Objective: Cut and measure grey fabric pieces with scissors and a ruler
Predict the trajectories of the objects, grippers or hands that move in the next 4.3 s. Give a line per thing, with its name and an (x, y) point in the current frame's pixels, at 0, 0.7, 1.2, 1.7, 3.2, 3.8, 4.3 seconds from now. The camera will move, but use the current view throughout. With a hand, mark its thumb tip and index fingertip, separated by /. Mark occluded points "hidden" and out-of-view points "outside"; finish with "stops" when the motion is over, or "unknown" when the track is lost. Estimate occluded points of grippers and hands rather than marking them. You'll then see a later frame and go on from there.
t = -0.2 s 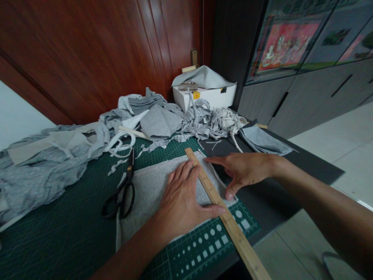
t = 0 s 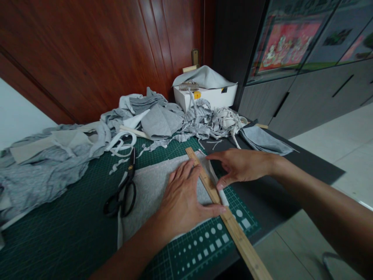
pink tailor's chalk: hidden (199, 136) (200, 149) (200, 149) (201, 156) (198, 153) (201, 157)
right hand: (215, 191)/(203, 161) (195, 140)/(193, 135) (196, 151)/(198, 152) (198, 153)/(198, 151) (202, 156)/(198, 158) (201, 154)/(198, 152) (203, 159)/(201, 158)

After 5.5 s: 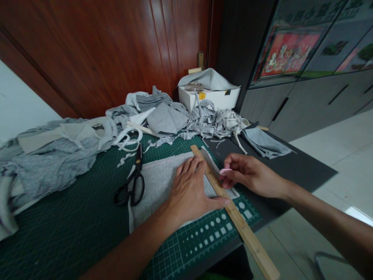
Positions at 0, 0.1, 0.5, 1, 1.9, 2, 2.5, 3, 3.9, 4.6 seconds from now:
wooden ruler: (228, 205) (228, 205) (228, 205) (229, 205) (229, 206) (229, 206) (229, 206) (229, 206) (217, 196) (184, 206)
pink tailor's chalk: (224, 171) (224, 170) (219, 169) (216, 170) (224, 173) (225, 174) (230, 176) (219, 171) stops
left hand: (228, 202)/(209, 166) (228, 202)/(208, 166) (228, 201)/(208, 166) (228, 201)/(206, 163) (225, 198)/(211, 170) (226, 199)/(211, 170) (229, 202)/(210, 166) (231, 202)/(211, 169) (193, 188)/(196, 189) (157, 213)/(161, 214)
right hand: (219, 171)/(225, 172) (217, 171)/(225, 171) (215, 169)/(216, 171) (217, 172)/(219, 173) (234, 194)/(238, 203) (236, 196)/(241, 205) (229, 178)/(227, 179) (216, 173)/(219, 175) (221, 174)/(224, 178) (217, 173)/(222, 176)

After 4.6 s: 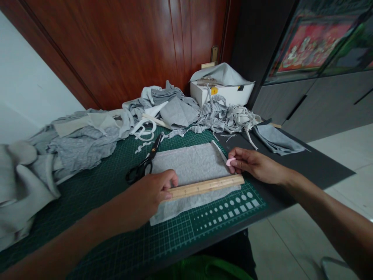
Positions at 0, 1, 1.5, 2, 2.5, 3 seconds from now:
wooden ruler: (195, 189) (185, 198) (186, 197) (180, 202) stops
pink tailor's chalk: (230, 162) (228, 169) (230, 167) (230, 172) stops
left hand: (171, 192)/(174, 193) (158, 213)/(161, 211) (158, 211)/(161, 214) (151, 209)/(161, 205) (156, 223)/(162, 209) (155, 220)/(161, 215)
right hand: (227, 162)/(231, 166) (226, 171)/(227, 173) (228, 168)/(229, 173) (229, 174)/(228, 176) stops

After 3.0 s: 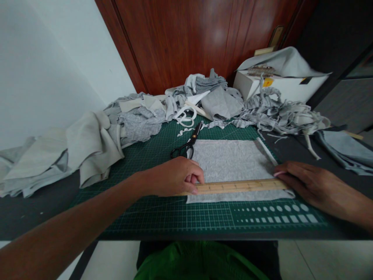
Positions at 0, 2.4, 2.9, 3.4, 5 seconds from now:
pink tailor's chalk: (279, 173) (300, 190) (299, 179) (298, 169) hidden
right hand: (279, 176)/(275, 178) (301, 192)/(289, 196) (310, 207)/(293, 205) (295, 169)/(293, 180) (297, 191)/(289, 187)

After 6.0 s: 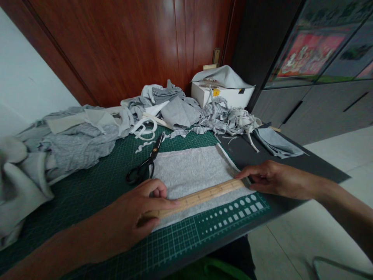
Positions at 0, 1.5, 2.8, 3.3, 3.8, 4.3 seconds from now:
wooden ruler: (191, 201) (188, 200) (183, 200) (191, 193) (195, 191) (196, 191)
left hand: (156, 218)/(178, 208) (156, 183)/(159, 175) (156, 224)/(163, 212) (160, 229)/(173, 191) (159, 221)/(173, 189) (159, 221)/(173, 190)
right hand: (247, 188)/(237, 184) (246, 190)/(238, 188) (236, 189)/(232, 189) (240, 179)/(237, 178) (246, 180)/(242, 176) (248, 179)/(243, 177)

